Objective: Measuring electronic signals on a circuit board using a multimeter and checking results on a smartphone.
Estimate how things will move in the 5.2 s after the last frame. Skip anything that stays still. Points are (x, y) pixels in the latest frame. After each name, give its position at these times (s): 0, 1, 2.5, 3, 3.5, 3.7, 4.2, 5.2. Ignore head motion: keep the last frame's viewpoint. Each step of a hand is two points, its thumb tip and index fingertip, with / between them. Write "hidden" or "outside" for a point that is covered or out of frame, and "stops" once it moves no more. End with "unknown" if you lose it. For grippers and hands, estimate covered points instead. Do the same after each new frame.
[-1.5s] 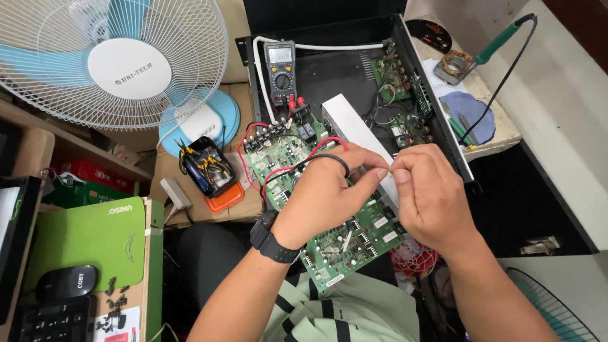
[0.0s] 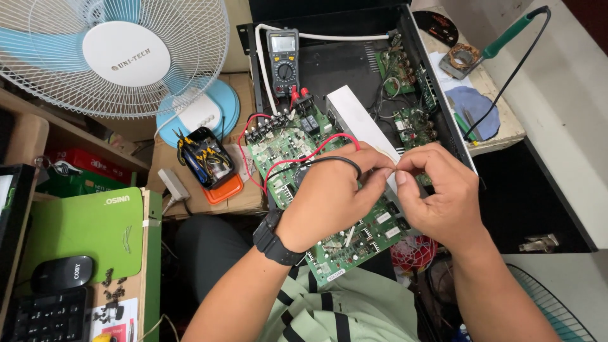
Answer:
right hand: (401, 166)/(399, 172) (396, 171)/(390, 183) (409, 166)/(403, 171) stops

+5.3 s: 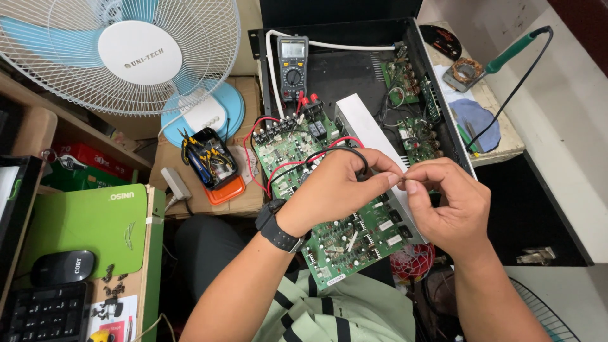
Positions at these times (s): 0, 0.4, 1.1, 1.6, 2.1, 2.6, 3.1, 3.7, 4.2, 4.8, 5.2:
tiny electronic component: (403, 177) (403, 177) (401, 178) (399, 179) (400, 182) (400, 181) (417, 170) (414, 170) (400, 171) (395, 168) hidden
left hand: (394, 177)/(402, 177) (392, 180)/(399, 178) (388, 182)/(396, 180) (389, 181)/(395, 179) (388, 179)/(394, 180) (386, 180)/(394, 179) (383, 191)/(388, 178) (375, 185)/(382, 171) (375, 182)/(388, 160) (374, 185)/(387, 166) (374, 185)/(389, 167)
right hand: (410, 176)/(408, 179) (409, 177)/(407, 180) (407, 177)/(407, 179) (406, 176)/(406, 182) (406, 178)/(405, 185) (409, 176)/(407, 185) (436, 162)/(428, 166) (431, 162)/(425, 166) (410, 173)/(406, 171) (400, 170)/(402, 171) (398, 170)/(401, 172)

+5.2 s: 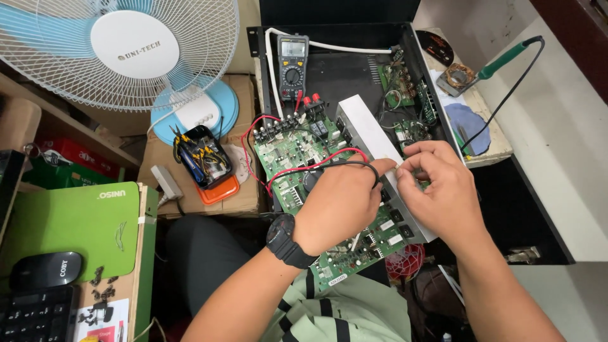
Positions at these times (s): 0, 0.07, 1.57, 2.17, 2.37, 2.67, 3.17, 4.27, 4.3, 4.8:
red and black multimeter probes: (365, 164) (365, 165) (362, 165) (356, 162) (355, 162) (342, 164) (281, 191) (279, 199) (278, 199) (275, 196)
left hand: (377, 186)/(391, 168) (376, 186)/(391, 167) (375, 187)/(392, 164) (370, 182)/(379, 149) (370, 182)/(378, 150) (363, 181)/(372, 150) (314, 191)/(315, 167) (313, 197)/(315, 179) stops
right hand: (400, 171)/(403, 174) (400, 171)/(402, 174) (417, 180)/(403, 172) (420, 178)/(401, 161) (416, 180)/(396, 164) (416, 184)/(393, 174) (423, 182)/(413, 159) (419, 186)/(398, 170) (420, 188)/(396, 173) (416, 184)/(400, 167)

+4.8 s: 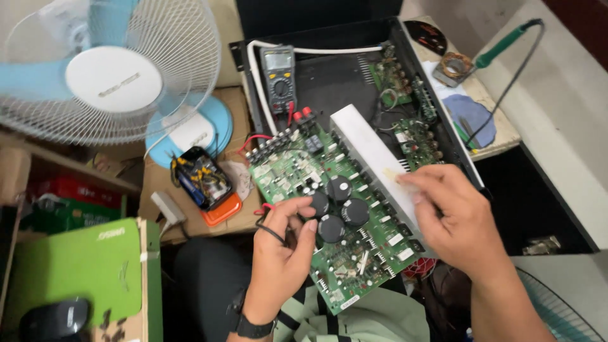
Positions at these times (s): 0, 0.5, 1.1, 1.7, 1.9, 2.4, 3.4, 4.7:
smartphone: hidden hidden hidden outside outside outside outside (421, 241)
red and black multimeter probes: (273, 226) (235, 249) (197, 255) hidden hidden hidden hidden (188, 290)
left hand: (311, 222)/(313, 201) (262, 241)/(266, 231) (218, 271)/(209, 279) outside outside outside outside (378, 245)/(406, 199)
right hand: (421, 196)/(402, 179) (415, 193)/(406, 165) unknown

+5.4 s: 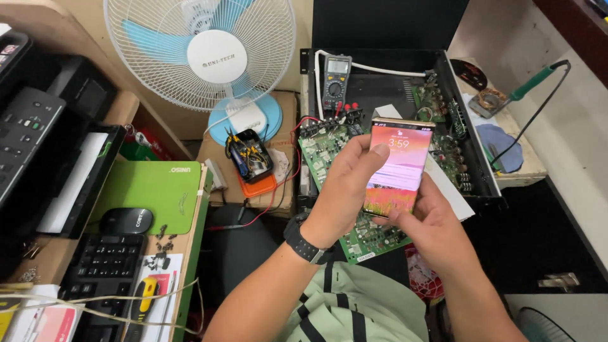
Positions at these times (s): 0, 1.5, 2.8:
smartphone: (396, 171) (384, 175) (447, 145)
left hand: (383, 149)/(392, 147) (398, 138)/(387, 141) (429, 152)/(440, 149)
right hand: (391, 208)/(395, 160) (424, 183)/(380, 175) (429, 197)/(458, 124)

